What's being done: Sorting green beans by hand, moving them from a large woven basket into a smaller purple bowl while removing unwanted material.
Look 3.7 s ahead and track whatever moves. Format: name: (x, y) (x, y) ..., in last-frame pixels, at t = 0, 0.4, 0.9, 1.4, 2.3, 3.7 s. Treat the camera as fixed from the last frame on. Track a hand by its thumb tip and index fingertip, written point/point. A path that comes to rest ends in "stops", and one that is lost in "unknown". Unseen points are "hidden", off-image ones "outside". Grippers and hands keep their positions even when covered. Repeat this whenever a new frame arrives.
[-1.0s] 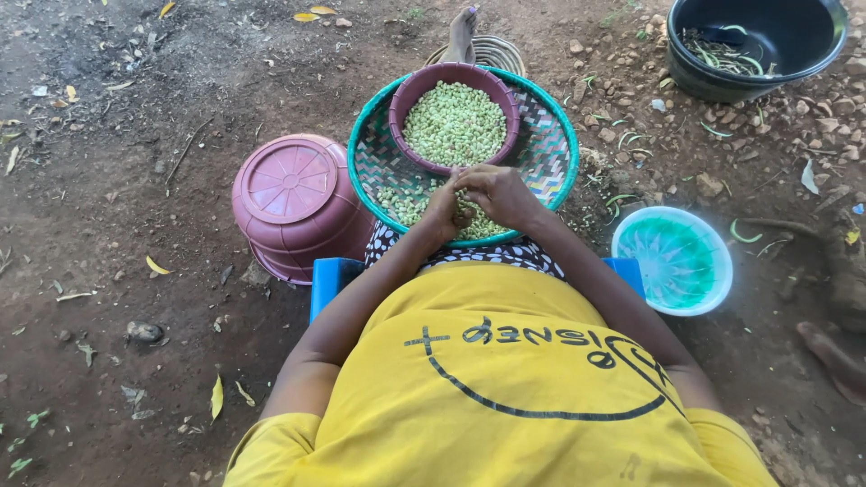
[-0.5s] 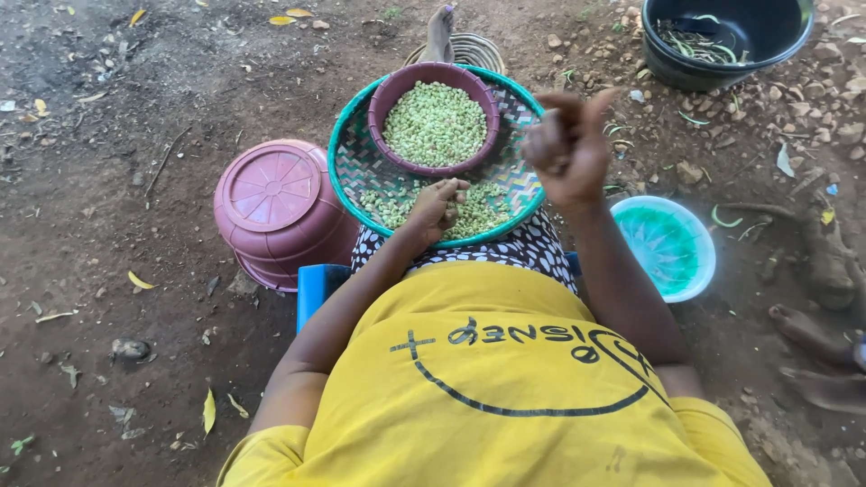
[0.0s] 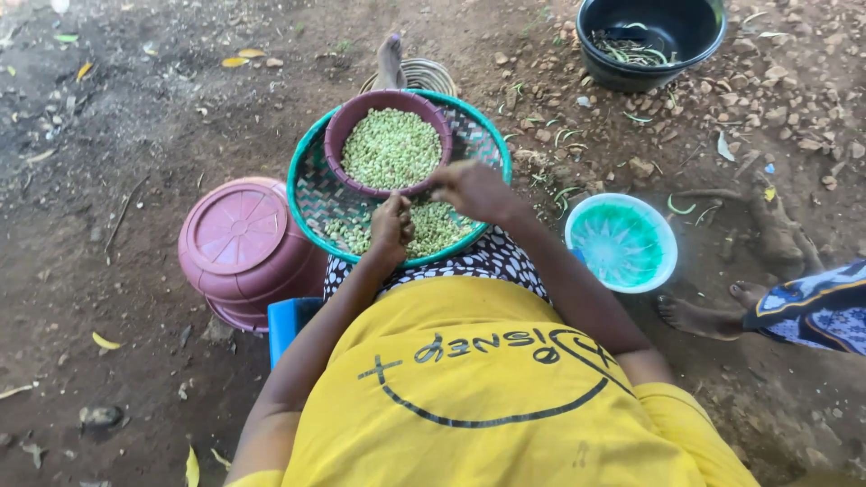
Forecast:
loose shelled green beans: (410, 229) (392, 229) stops
left hand: (394, 191)/(410, 203) (418, 198)/(430, 184) (428, 238)/(427, 229) (425, 231)/(427, 228) (426, 240)/(426, 233) (297, 272)/(307, 312)
right hand: (432, 203)/(427, 189) (434, 236)/(429, 232) (438, 234)/(430, 228) stops

